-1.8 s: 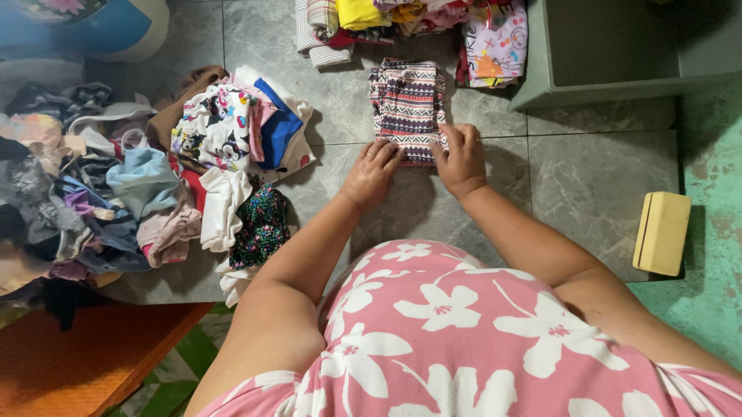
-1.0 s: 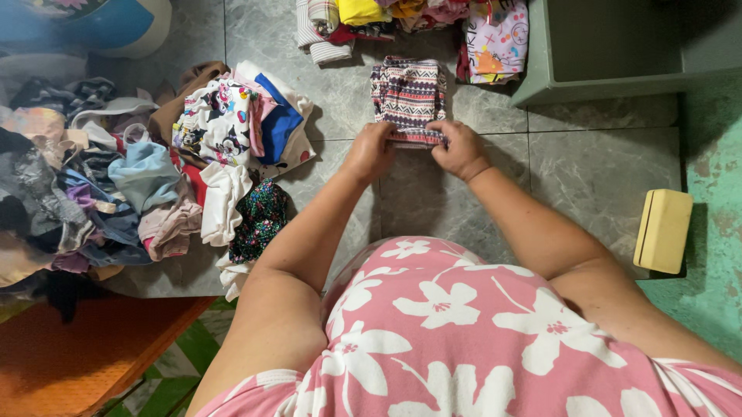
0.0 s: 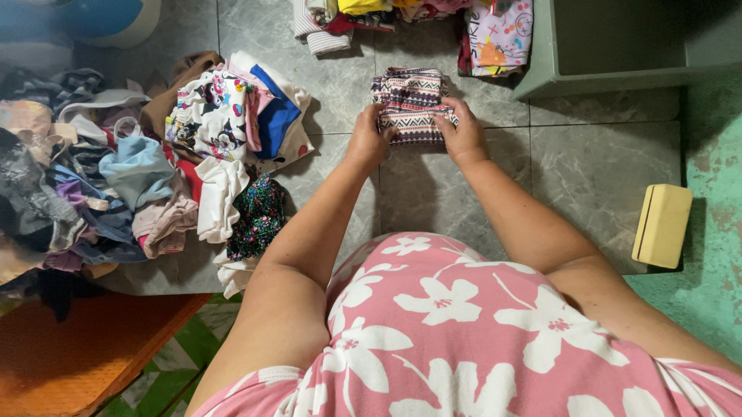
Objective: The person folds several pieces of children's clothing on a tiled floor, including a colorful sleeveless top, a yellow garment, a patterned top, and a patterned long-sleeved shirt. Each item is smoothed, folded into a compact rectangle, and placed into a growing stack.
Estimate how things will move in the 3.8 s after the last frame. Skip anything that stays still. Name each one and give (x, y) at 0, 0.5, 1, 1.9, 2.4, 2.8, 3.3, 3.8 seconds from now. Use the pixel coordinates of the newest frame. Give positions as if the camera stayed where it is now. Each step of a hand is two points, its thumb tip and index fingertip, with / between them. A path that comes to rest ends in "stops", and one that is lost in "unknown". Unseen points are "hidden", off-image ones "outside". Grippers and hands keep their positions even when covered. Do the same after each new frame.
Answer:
pink, black and white patterned garment: (412, 107) (418, 114) (421, 116) (424, 117) (417, 118) (411, 128) (406, 117) (405, 116)
left hand: (395, 129)/(381, 104) (394, 129)/(385, 112) (397, 141)/(393, 128) (402, 134)/(406, 119) (384, 123)/(375, 124) (411, 112)/(412, 109) (411, 104)/(405, 100) (402, 84)/(403, 84)
right hand: (436, 117)/(446, 100) (441, 128)/(453, 124) (450, 140)/(458, 135) (436, 147)/(426, 132) (425, 140)/(431, 119) (430, 137)/(424, 128) (427, 124)/(423, 109) (425, 123)/(432, 104)

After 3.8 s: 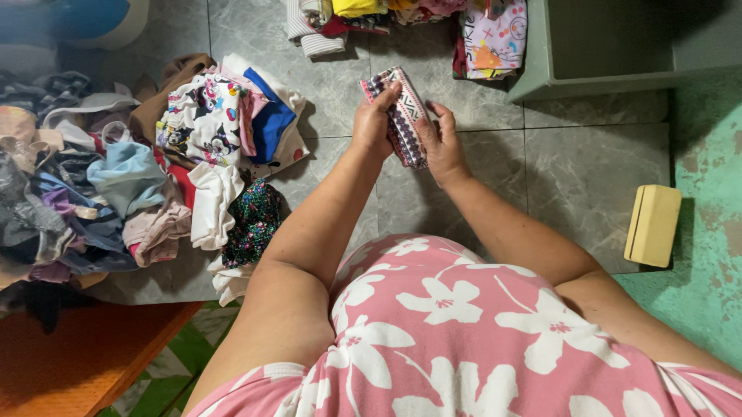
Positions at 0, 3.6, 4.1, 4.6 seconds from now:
left hand: (397, 84)/(398, 84) (414, 174)/(405, 141) (371, 138)/(374, 127) (162, 133)/(114, 126)

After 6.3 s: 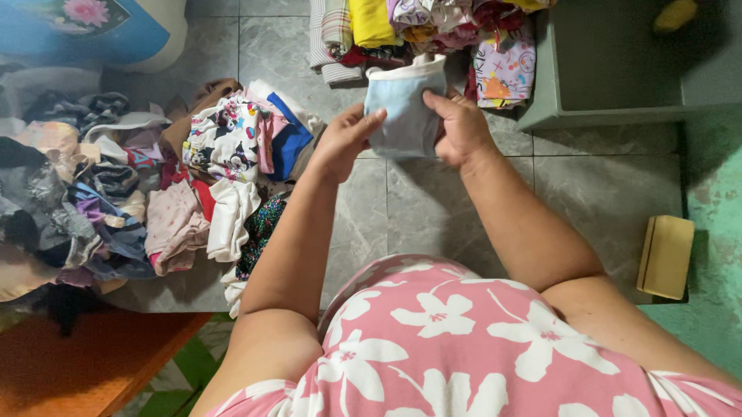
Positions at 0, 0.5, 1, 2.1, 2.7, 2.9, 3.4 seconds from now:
light blue camisole with white straps: (406, 111) (419, 130) (424, 144) (410, 144) (419, 80) (408, 122) (409, 129)
left hand: (382, 117)/(390, 112) (399, 107)/(395, 102) (364, 126)/(365, 124) (363, 114)/(362, 107) (346, 115)/(357, 100) (356, 159)/(363, 150) (373, 179)/(376, 163)
right hand: (429, 94)/(419, 84) (460, 113)/(443, 84) (468, 112)/(465, 75) (472, 115)/(471, 116) (474, 127)/(471, 120) (447, 170)/(446, 165) (444, 191)/(445, 183)

